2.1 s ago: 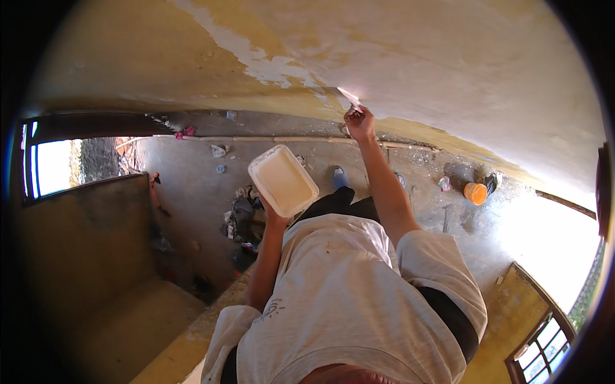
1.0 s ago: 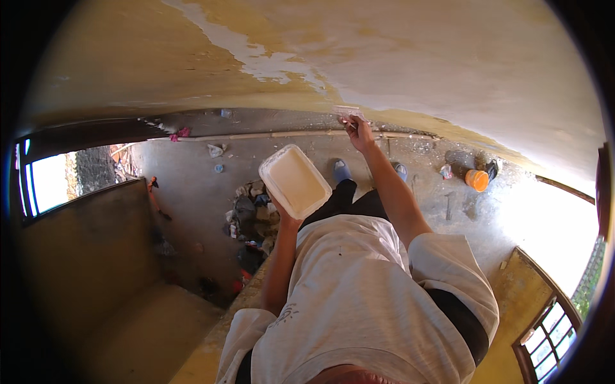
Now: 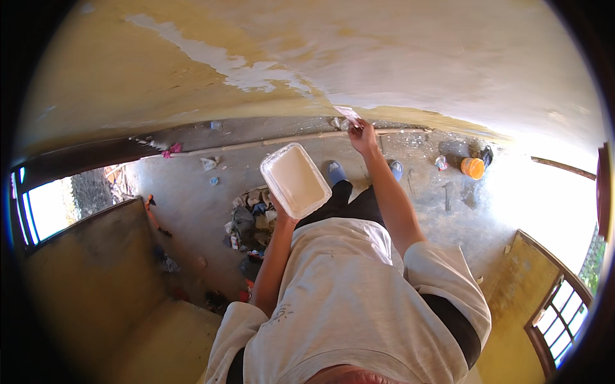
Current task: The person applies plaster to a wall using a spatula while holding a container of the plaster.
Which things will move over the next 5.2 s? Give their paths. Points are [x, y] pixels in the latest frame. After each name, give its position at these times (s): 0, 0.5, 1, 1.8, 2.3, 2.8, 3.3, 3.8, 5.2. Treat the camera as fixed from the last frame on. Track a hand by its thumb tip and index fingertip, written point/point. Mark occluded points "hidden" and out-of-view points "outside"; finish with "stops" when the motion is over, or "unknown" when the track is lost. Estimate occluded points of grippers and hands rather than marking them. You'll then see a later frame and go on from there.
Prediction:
white plastic plaster container: [296, 180] [294, 182] [326, 167] [288, 184] [302, 175] [290, 186] [332, 168] [365, 177] [343, 201]
reddish flat plaster spatula: [349, 115] [356, 95] [451, 108] [345, 86] [409, 122] [334, 93] [419, 92] [456, 120] [375, 127]
left hand: [271, 184]/[287, 171] [269, 184]/[284, 171] [299, 165]/[319, 155] [265, 188]/[281, 175] [280, 176]/[303, 165] [265, 190]/[281, 176] [307, 166]/[325, 156] [343, 174]/[359, 162] [318, 207]/[335, 190]
right hand: [358, 118]/[354, 117] [369, 99]/[364, 99] [457, 119]/[453, 115] [360, 89]/[353, 88] [415, 124]/[412, 121] [344, 97]/[338, 96] [433, 100]/[425, 95] [462, 130]/[455, 124] [382, 130]/[380, 130]

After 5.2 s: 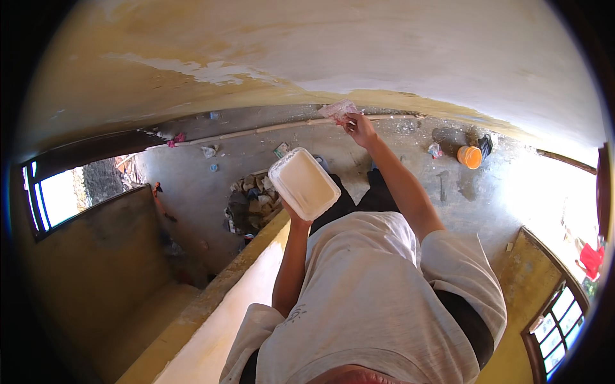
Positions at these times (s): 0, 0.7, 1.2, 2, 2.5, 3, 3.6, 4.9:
white plastic plaster container: [304, 183] [261, 196] [283, 186] [338, 147] [337, 139] [322, 128] [284, 131] [245, 142]
reddish flat plaster spatula: [340, 111] [303, 91] [367, 82] [400, 131] [357, 129] [333, 126] [299, 126] [193, 11]
left hand: [279, 188]/[295, 173] [239, 203]/[254, 191] [258, 187]/[276, 176] [310, 136]/[335, 125] [317, 122]/[343, 108] [302, 118]/[327, 101] [269, 117]/[297, 98] [225, 137]/[242, 119]
right hand: [348, 114]/[346, 114] [312, 94]/[310, 94] [381, 89]/[374, 87] [417, 137]/[412, 132] [368, 130]/[374, 133] [343, 123]/[350, 126] [318, 130]/[307, 119] [237, 34]/[209, 23]

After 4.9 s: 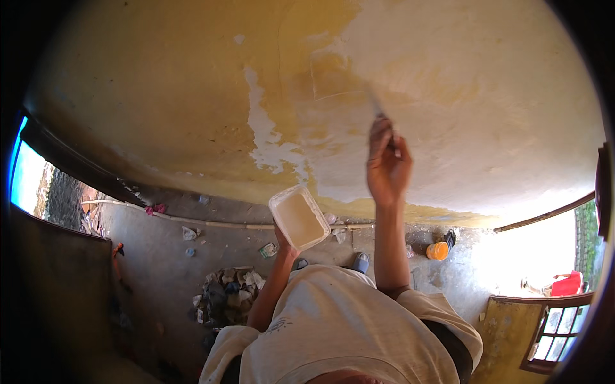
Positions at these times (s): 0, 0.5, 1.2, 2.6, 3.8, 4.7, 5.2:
white plastic plaster container: [299, 218] [299, 218] [311, 221] [313, 209] [315, 164] [306, 198] [306, 200]
reddish flat plaster spatula: [377, 104] [392, 67] [329, 216] [334, 209] [344, 90] [336, 111] [349, 93]
left hand: [281, 210]/[300, 198] [279, 213]/[297, 201] [291, 211]/[311, 200] [303, 195]/[326, 188] [287, 156]/[305, 145] [283, 190]/[302, 180] [284, 192]/[303, 183]
right hand: [399, 134]/[384, 118] [422, 84]/[423, 70] [335, 210]/[340, 212] [350, 209]/[337, 202] [358, 100]/[368, 107] [355, 119]/[351, 116] [369, 103]/[368, 98]

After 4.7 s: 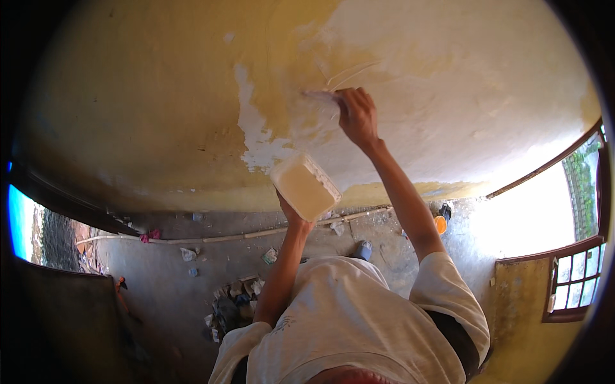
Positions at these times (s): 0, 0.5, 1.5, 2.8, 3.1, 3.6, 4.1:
white plastic plaster container: [306, 186] [306, 189] [298, 200] [302, 202] stops
reddish flat plaster spatula: [324, 97] [335, 77] [326, 69] [310, 83] [379, 23] [306, 108] [425, 42]
left hand: [283, 183]/[299, 171] [283, 184]/[300, 173] [275, 196]/[289, 184] [280, 198]/[295, 186] [281, 198]/[295, 186] [273, 202]/[286, 189] [279, 201]/[292, 190]
right hand: [342, 101]/[338, 99] [354, 83]/[352, 79] [347, 69]/[347, 65] [331, 82]/[335, 81] [393, 33]/[400, 37] [326, 111]/[325, 105] [433, 49]/[435, 54]

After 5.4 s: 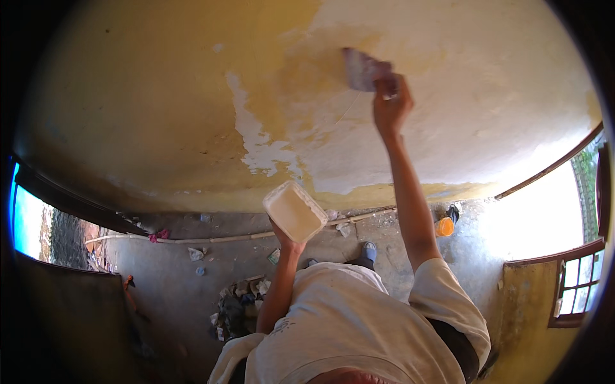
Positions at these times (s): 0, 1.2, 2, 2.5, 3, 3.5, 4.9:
white plastic plaster container: [295, 211] [323, 205] [311, 209] [309, 212] [295, 221] [352, 187] [317, 235]
reddish flat plaster spatula: [366, 71] [442, 105] [400, 92] [357, 133] [331, 134] [493, 121] [317, 170]
left hand: [273, 209]/[287, 196] [302, 204]/[314, 192] [286, 212]/[296, 197] [287, 215]/[299, 200] [274, 225]/[285, 208] [330, 184]/[345, 173] [307, 247]/[304, 230]
right hand: [383, 80]/[387, 81] [446, 117]/[448, 121] [411, 102]/[412, 99] [370, 139]/[372, 136] [345, 138]/[348, 133] [491, 130]/[491, 136] [320, 172]/[323, 171]

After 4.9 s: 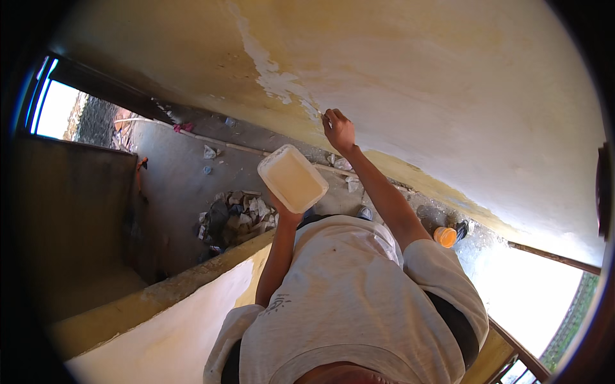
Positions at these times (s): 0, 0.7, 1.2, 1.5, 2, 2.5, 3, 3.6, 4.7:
white plastic plaster container: [292, 179] [341, 161] [349, 166] [304, 179] [295, 184] [364, 176] [401, 189] [394, 184] [293, 162]
reddish flat plaster spatula: [323, 115] [451, 115] [470, 147] [349, 124] [356, 108] [513, 168] [432, 190] [432, 182] [352, 114]
left hand: [276, 185]/[284, 168] [325, 150]/[345, 144] [327, 158]/[343, 150] [280, 179]/[297, 167] [271, 184]/[288, 171] [346, 160]/[363, 157] [391, 168]/[414, 169] [385, 166]/[409, 164] [268, 162]/[287, 151]
right hand: [325, 118]/[329, 118] [459, 130]/[466, 133] [467, 161]/[469, 166] [355, 133]/[360, 134] [366, 116]/[370, 117] [507, 175]/[507, 182] [434, 193]/[437, 191] [441, 190]/[442, 187] [355, 124]/[361, 125]

